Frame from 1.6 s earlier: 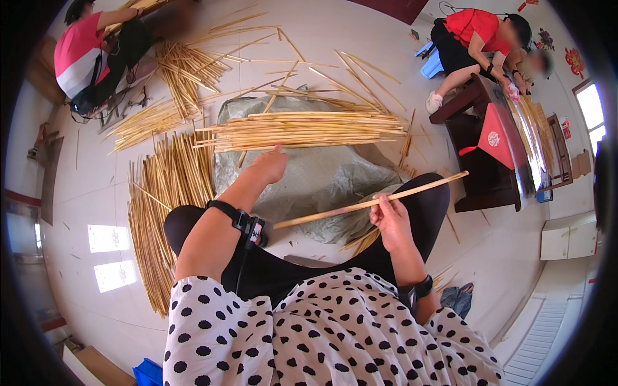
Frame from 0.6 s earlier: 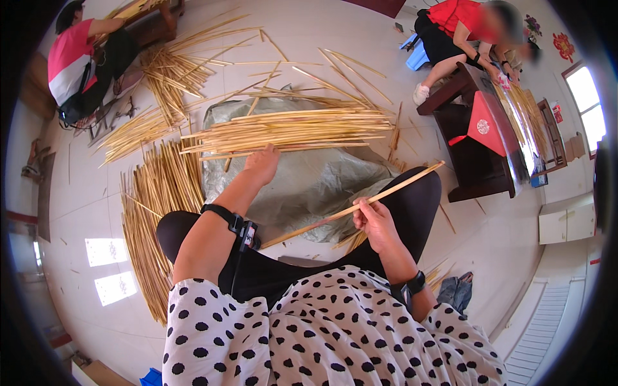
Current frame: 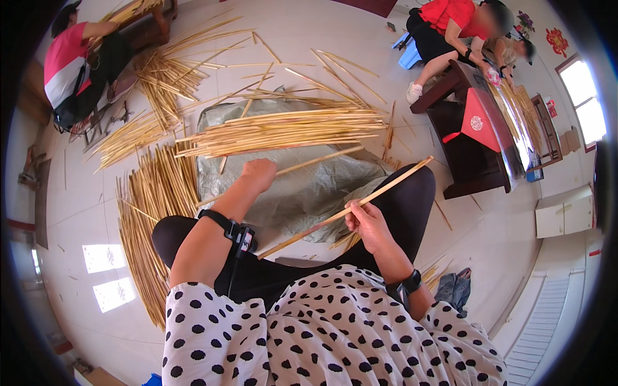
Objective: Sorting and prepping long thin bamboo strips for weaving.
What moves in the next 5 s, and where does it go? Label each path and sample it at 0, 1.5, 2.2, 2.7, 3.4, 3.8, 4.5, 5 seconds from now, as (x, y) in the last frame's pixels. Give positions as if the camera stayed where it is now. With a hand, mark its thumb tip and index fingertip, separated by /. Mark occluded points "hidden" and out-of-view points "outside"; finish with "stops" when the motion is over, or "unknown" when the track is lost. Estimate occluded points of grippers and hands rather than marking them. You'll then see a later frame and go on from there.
long bamboo strip with a dark end: (350, 209) (360, 193) (386, 188) (371, 192) (372, 194) (370, 193) (377, 195) (378, 193)
long yellow bamboo strip: (280, 173) (359, 189) (375, 188) (361, 189) (361, 182) (366, 191) (399, 184) (398, 182)
left hand: (265, 172)/(268, 168) (332, 221)/(336, 222) (327, 201)/(329, 199) (329, 200)/(332, 208) (328, 198)/(327, 209) (327, 208)/(325, 217) (315, 204)/(314, 209) (309, 189)/(311, 191)
right hand: (353, 200)/(347, 205) (348, 196)/(344, 195) (358, 189)/(352, 190) (365, 188)/(359, 189) (368, 189)/(365, 185) (360, 191)/(356, 188) (373, 190)/(369, 189) (378, 187)/(375, 187)

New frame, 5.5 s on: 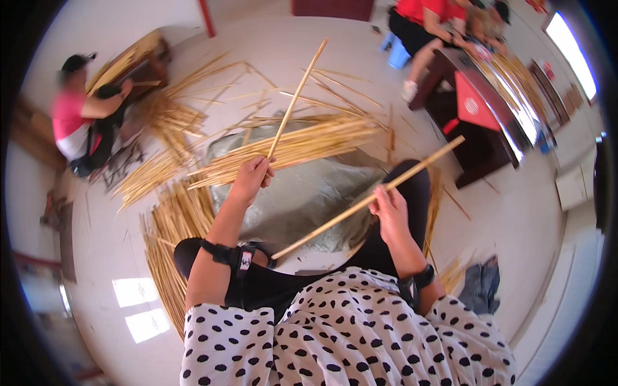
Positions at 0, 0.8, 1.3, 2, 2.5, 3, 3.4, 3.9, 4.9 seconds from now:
long bamboo strip with a dark end: (373, 198) (394, 206) (436, 211) (491, 216) hidden hidden hidden hidden hidden
left hand: (268, 155)/(274, 158) (207, 258)/(210, 262) (180, 231)/(176, 228) (234, 153)/(236, 148) (240, 164)/(240, 161) (251, 166)/(248, 163) (250, 166)/(249, 163) (268, 174)/(269, 170) (274, 182)/(273, 181)
right hand: (387, 188)/(383, 193) (404, 177)/(400, 186) (450, 173)/(443, 177) (503, 200)/(495, 204) (420, 241)/(418, 245) (422, 248)/(421, 251) (415, 252)/(414, 256) (454, 188)/(449, 187) (378, 204)/(371, 208)

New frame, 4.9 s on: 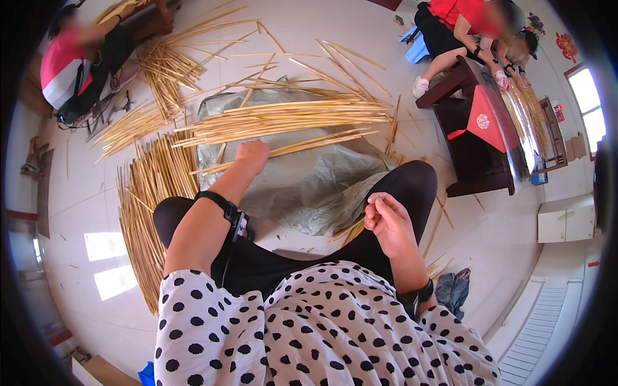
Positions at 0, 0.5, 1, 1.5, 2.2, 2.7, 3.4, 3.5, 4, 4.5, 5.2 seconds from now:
pair of bamboo strips, one reddish: (282, 151) (280, 150) (282, 153) (326, 124) (341, 114) (333, 122) (333, 132) (340, 132) (372, 141) (397, 143) (341, 137)
thin pale bamboo strip: hidden hidden (288, 157) (283, 153) (283, 153) (283, 153) (283, 153) (283, 153) (285, 154) (307, 141) (322, 130)
left hand: (260, 152)/(259, 151) (260, 153)/(259, 153) (260, 157)/(260, 156) (325, 180)/(328, 174) (331, 186)/(335, 182) (325, 185)/(338, 174) (331, 190)/(340, 185) (318, 172)/(321, 166) (260, 161)/(260, 158) (280, 153)/(279, 149) (322, 169)/(324, 164)
right hand: (380, 197)/(372, 200) (373, 200)/(365, 201) (363, 202)/(357, 204) (346, 209)/(339, 205) (333, 214)/(329, 209) (342, 208)/(334, 204) (331, 218)/(327, 216) (334, 214)/(328, 212) (351, 207)/(343, 204) (366, 199)/(358, 194) (336, 211)/(327, 210)

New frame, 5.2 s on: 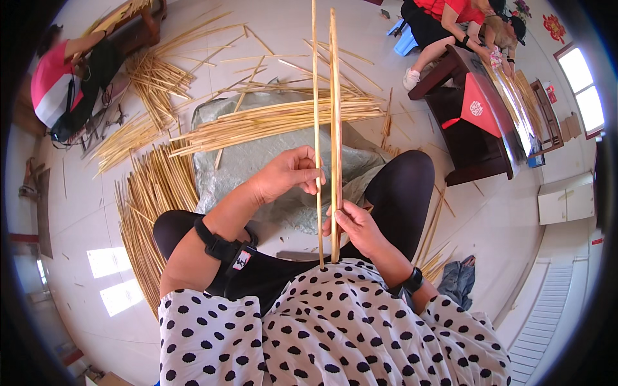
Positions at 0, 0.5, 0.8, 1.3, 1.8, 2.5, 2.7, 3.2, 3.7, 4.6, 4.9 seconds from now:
pair of bamboo strips, one reddish: (336, 135) (331, 135) (365, 145) (372, 148) (405, 130) (387, 123) (383, 120) (382, 131) (367, 126) (346, 125) (339, 124)
thin pale bamboo strip: (317, 130) (314, 131) (331, 127) (371, 138) (417, 128) (342, 55) (332, 47) (293, 22) (119, 18) (150, 134) hidden
left hand: (319, 168)/(321, 163) (322, 180)/(326, 178) (332, 203)/(335, 204) (337, 258)/(337, 258) (340, 239)/(339, 241) (325, 182)/(326, 186) (320, 176)/(318, 179) (306, 146)/(306, 150) (150, 100)/(155, 108) (163, 161)/(164, 158) (153, 135)/(152, 129)
right hand: (336, 210)/(328, 209) (335, 210)/(326, 209) (353, 197)/(345, 200) (362, 189)/(357, 191) (383, 178)/(376, 182) (368, 184)/(362, 181) (366, 184)/(358, 183) (367, 184)/(362, 186) (355, 180)/(352, 182) unknown

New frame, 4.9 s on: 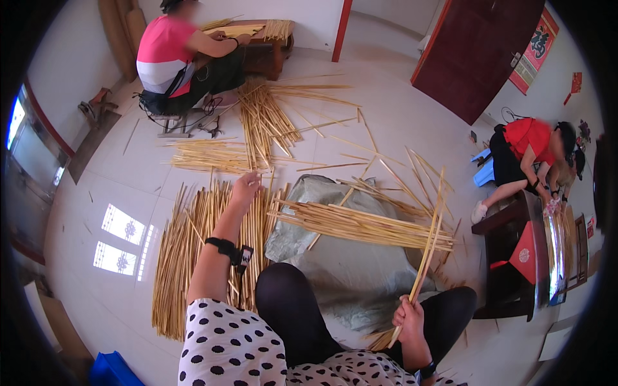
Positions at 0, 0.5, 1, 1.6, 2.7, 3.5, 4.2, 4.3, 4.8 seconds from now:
pair of bamboo strips, one reddish: (427, 257) (437, 267) (437, 281) (433, 282) (431, 283) (438, 287) (448, 286) (449, 285) (430, 279)
pair of thick yellow bamboo strips: hidden hidden hidden (366, 247) (365, 265) (367, 267) (406, 239) (413, 238) (422, 252)
left hand: (253, 179)/(253, 171) (273, 176)/(276, 170) (364, 232)/(363, 227) (342, 246)/(344, 242) (363, 242)/(365, 236) (349, 259)/(350, 257) (372, 269)/(369, 267) (388, 281)/(385, 280) (403, 311)/(408, 304)
right hand: (405, 297)/(403, 297) (412, 306)/(409, 306) (412, 317)/(409, 317) (409, 319)/(406, 318) (408, 320)/(404, 320) (413, 321)/(410, 321) (428, 320)/(415, 321) (426, 320)/(414, 320) (401, 323)/(399, 321)

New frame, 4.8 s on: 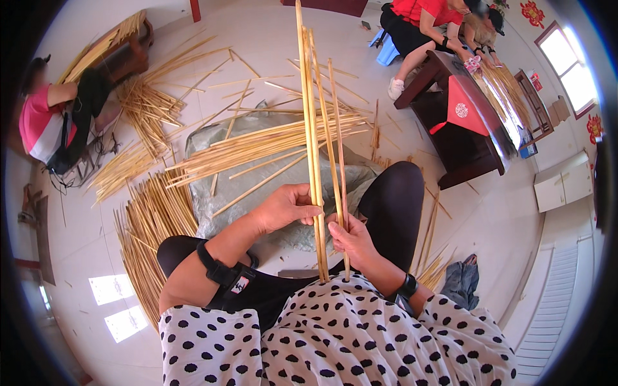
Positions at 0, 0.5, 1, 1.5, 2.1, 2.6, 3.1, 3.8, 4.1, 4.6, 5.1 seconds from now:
pair of bamboo strips, one reddish: (337, 164) (324, 162) (325, 166) (348, 163) (356, 160) (351, 155) (347, 159) (352, 163) (349, 165) (343, 168) (346, 173)
pair of thick yellow bamboo strips: (311, 140) (320, 138) (304, 142) (261, 142) (264, 146) (258, 141) (238, 124) (81, 212) (150, 236) hidden hidden
left hand: (320, 210)/(326, 200) (323, 218)/(327, 216) (318, 204)/(320, 203) (278, 152)/(280, 155) (276, 152)/(279, 157) (279, 153)/(280, 156) (269, 141)/(270, 143) (125, 230)/(124, 234) (176, 273)/(175, 273) (178, 265)/(175, 267) (131, 208)/(126, 209)
right hand: (330, 223)/(328, 222) (321, 233)/(321, 231) (326, 227)/(326, 231) (349, 210)/(342, 223) (345, 217)/(343, 226) (341, 218)/(339, 218) (346, 212)/(342, 219) (347, 207)/(346, 212) unknown

